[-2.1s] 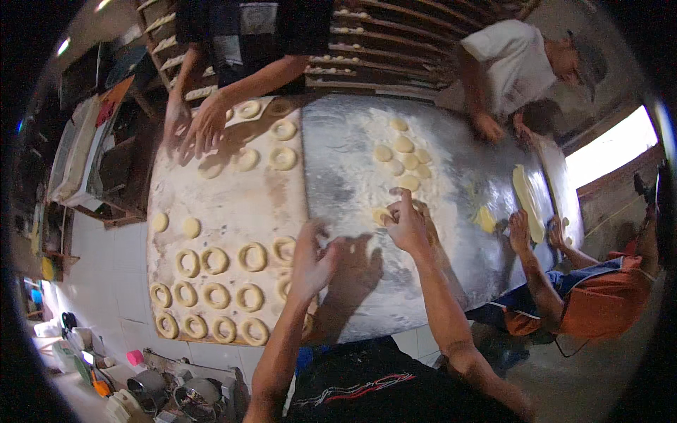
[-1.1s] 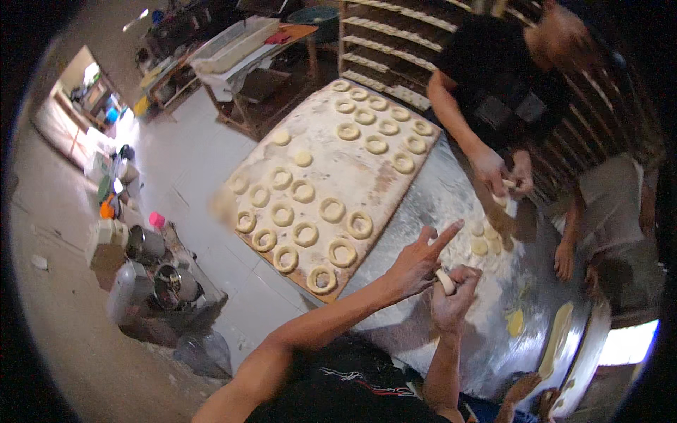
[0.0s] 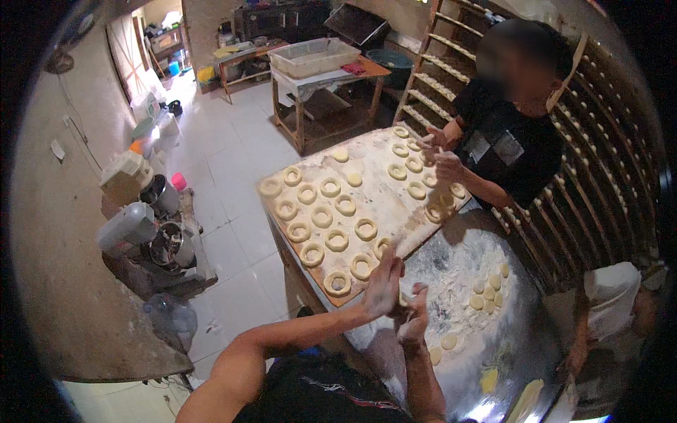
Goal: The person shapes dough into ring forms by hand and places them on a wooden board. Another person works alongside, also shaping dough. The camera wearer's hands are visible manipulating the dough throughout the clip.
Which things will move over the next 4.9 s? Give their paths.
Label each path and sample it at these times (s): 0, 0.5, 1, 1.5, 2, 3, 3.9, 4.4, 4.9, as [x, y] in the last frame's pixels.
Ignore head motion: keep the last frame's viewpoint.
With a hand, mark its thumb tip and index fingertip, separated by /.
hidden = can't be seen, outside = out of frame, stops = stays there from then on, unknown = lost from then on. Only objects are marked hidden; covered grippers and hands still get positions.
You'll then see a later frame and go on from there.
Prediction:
pale dough piece shaped into a ring: [403, 299] [357, 236] [336, 203] [321, 179] [319, 176] [314, 167] stops
pale dough piece shaped into a ring: [354, 180] [354, 180] [354, 180] [354, 180] [377, 214] [449, 333] [432, 320] [415, 304] [409, 242]
left hand: [398, 268]/[398, 253] [344, 213]/[346, 198] [317, 164]/[320, 153] [315, 168]/[313, 157] [341, 173]/[341, 166] [445, 336]/[456, 316] [428, 291]/[431, 265] [417, 268]/[425, 249] [409, 222]/[412, 212]
right hand: [415, 294]/[416, 289] [368, 227]/[367, 227] [322, 170]/[325, 168] [366, 177]/[375, 174] [374, 221]/[391, 215] [453, 335]/[458, 334] [432, 333]/[447, 314] [436, 289]/[422, 288] [417, 232]/[423, 226]

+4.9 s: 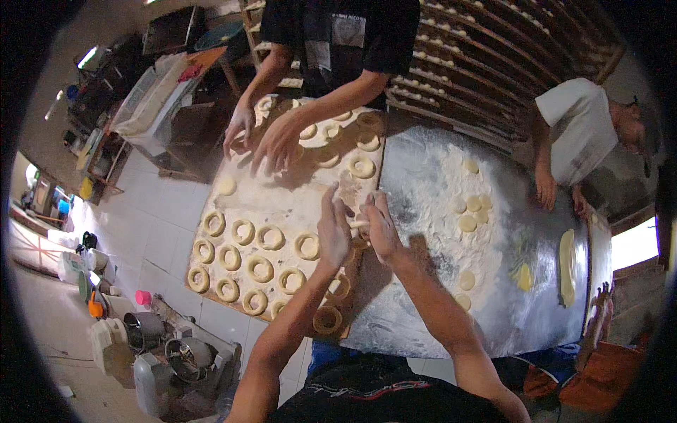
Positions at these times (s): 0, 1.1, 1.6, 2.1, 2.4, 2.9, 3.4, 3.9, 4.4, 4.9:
pale dough piece shaped into a ring: [359, 224] [350, 213] stops
pale dough piece shaped into a ring: [467, 280] [458, 275] [464, 290] [446, 274] [441, 287] [442, 296] [380, 265] [323, 234] [317, 202] [317, 202]
left hand: [343, 205]/[339, 189] [458, 273]/[449, 262] [468, 287]/[466, 267] [445, 272]/[442, 237] [412, 258]/[397, 239] [413, 274]/[391, 252] [362, 258]/[338, 223] [301, 216]/[289, 192] [294, 184]/[288, 172] [320, 192]/[303, 177]
right hand: [359, 207]/[361, 192] [493, 311]/[495, 309] [470, 291]/[468, 279] [448, 266]/[458, 253] [448, 298]/[462, 275] [458, 294]/[457, 277] [366, 273]/[358, 248] [323, 220]/[327, 218] [346, 195]/[354, 174] [478, 307]/[484, 301]

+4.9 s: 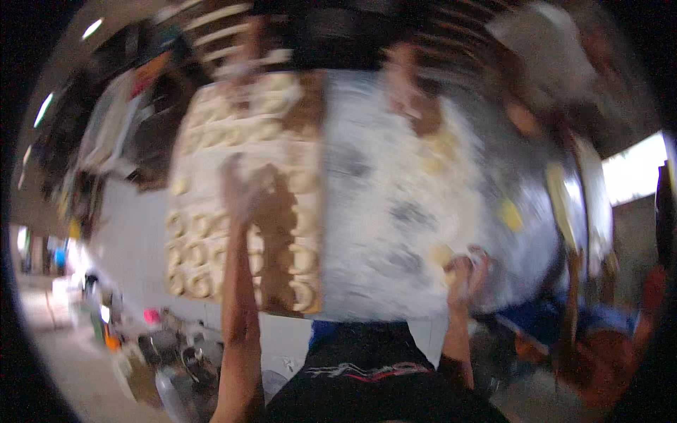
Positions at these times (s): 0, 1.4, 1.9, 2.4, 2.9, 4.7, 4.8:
pale dough piece shaped into a ring: [441, 255] [412, 233] [416, 259] [353, 239] [258, 211] [235, 187] [235, 187]
left hand: [265, 166]/[245, 156] [403, 245]/[398, 188] [390, 240]/[362, 221] [313, 227]/[303, 215] [229, 203]/[218, 182] [451, 276]/[444, 253] [446, 279]/[440, 252]
right hand: [461, 257]/[468, 249] [426, 236]/[430, 212] [417, 264]/[419, 239] [360, 220]/[353, 216] [260, 199]/[261, 201] [451, 282]/[455, 269] [447, 284]/[453, 268]

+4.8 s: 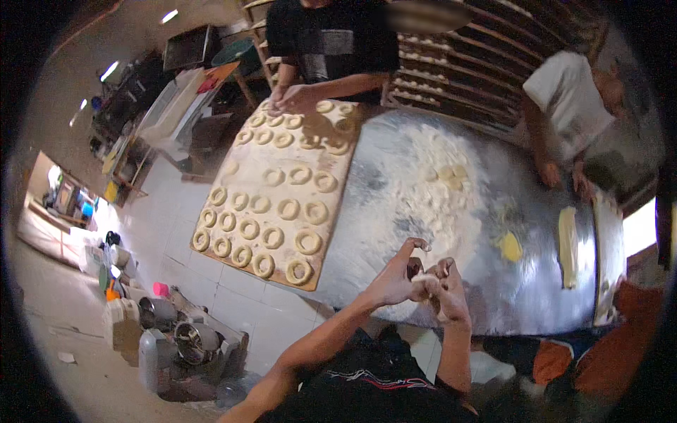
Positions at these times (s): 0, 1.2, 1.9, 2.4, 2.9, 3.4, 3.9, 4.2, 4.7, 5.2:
pale dough piece shaped into a ring: [425, 278] [369, 251] [250, 206] [236, 165] stops
pale dough ring: hidden hidden [256, 157] [256, 157] [256, 157] [252, 158] [238, 157] [229, 157] stops
left hand: [429, 279]/[427, 253] [340, 228]/[325, 208] [239, 192]/[240, 182] [226, 164]/[224, 151] [247, 190]/[251, 180] [250, 157]/[246, 155] [254, 166]/[249, 151] [276, 173]/[271, 155] [307, 156]/[310, 140] [258, 142]/[258, 134]
right hand: [428, 282]/[437, 271] [385, 238]/[384, 234] [258, 201]/[262, 197] [267, 165]/[268, 160] [435, 300]/[441, 297] [429, 296]/[431, 296] [429, 297]/[431, 298] [426, 296]/[426, 298] [422, 293]/[423, 298] [434, 300]/[433, 304]

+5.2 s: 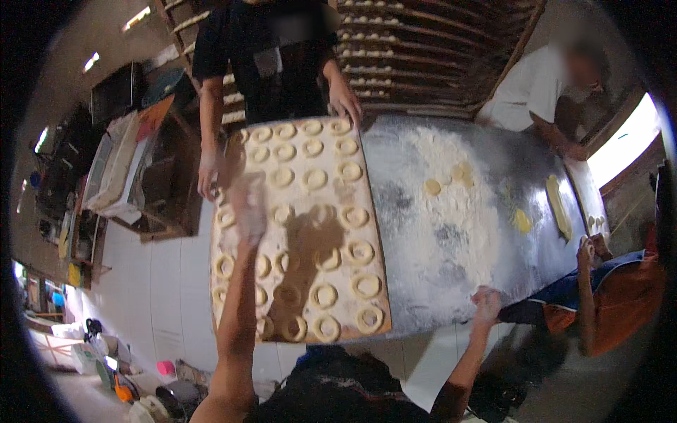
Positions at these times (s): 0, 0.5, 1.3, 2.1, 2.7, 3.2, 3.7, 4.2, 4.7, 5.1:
left hand: [260, 193]/[255, 182] [254, 371]/[252, 369] [321, 384]/[319, 383] [294, 302]/[280, 291] [277, 262]/[260, 247] [281, 290]/[264, 283] [286, 294]/[275, 291] [285, 295]/[273, 291] [289, 292]/[280, 291] [290, 290]/[277, 289]
right hand: [484, 290]/[485, 294] [494, 282]/[494, 285] [456, 384]/[456, 387] [484, 354]/[487, 349] outside [484, 334]/[488, 332] [501, 261]/[515, 258] [497, 264]/[511, 261] [496, 253]/[507, 251] [498, 245]/[509, 242]

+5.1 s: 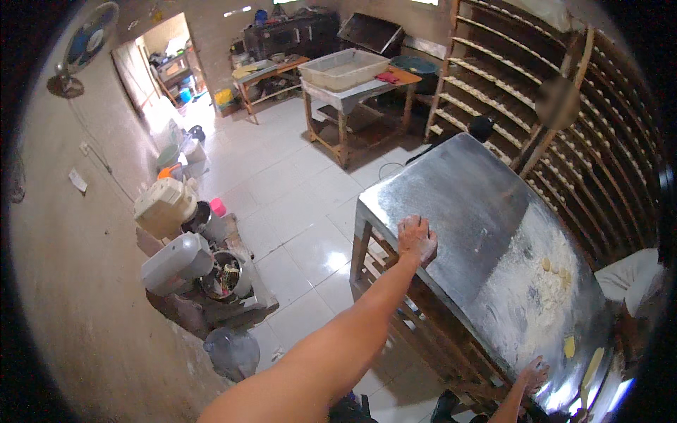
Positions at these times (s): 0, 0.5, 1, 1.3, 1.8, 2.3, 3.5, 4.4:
left hand: [432, 231]/[424, 224] [431, 231]/[424, 224] [426, 231]/[419, 224] [426, 222]/[425, 210] [487, 332]/[493, 323] [492, 366]/[494, 359] [334, 369]/[328, 363] outside
right hand: [539, 359]/[546, 366] [539, 359]/[546, 366] [541, 359]/[544, 363] outside/[486, 420] outside outside unknown

